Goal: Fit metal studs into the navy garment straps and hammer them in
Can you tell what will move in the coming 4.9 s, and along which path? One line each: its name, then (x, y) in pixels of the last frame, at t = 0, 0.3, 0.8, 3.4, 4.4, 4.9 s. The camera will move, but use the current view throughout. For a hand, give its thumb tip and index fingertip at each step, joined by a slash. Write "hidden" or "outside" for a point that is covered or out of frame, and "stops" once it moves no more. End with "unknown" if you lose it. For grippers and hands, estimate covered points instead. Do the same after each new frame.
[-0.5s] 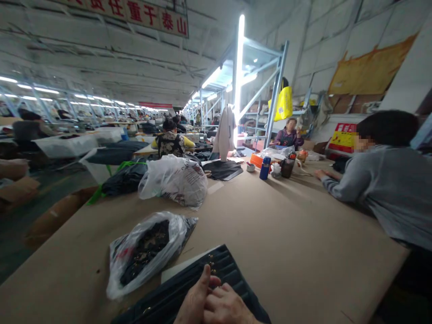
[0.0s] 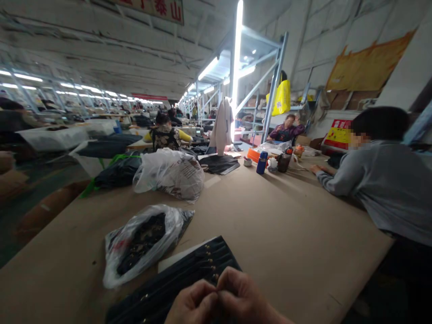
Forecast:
mallet with yellow and black head and black grip: hidden hidden hidden outside (232, 277) (242, 258)
right hand: (220, 294)/(224, 295) (227, 304)/(235, 304) (236, 313)/(236, 321) (223, 304)/(216, 295) outside/(238, 318) (257, 287)/(251, 270)

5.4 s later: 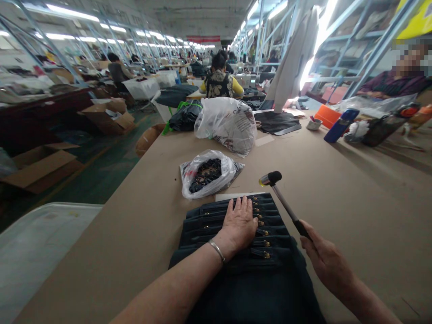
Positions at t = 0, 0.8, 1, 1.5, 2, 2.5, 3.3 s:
mallet with yellow and black head and black grip: (285, 205) (293, 221) (288, 226) (302, 235) (305, 261) (298, 253) (308, 272)
left hand: (257, 218)/(250, 200) (255, 218)/(251, 201) (255, 218)/(251, 200) (254, 218)/(251, 201) (272, 255)/(267, 225) (264, 259)/(263, 233) (264, 260)/(263, 232)
right hand: (301, 236)/(295, 221) (310, 260)/(303, 239) (310, 261)/(303, 245) (321, 281)/(313, 258) (332, 309)/(321, 283) (328, 304)/(318, 278) outside/(327, 301)

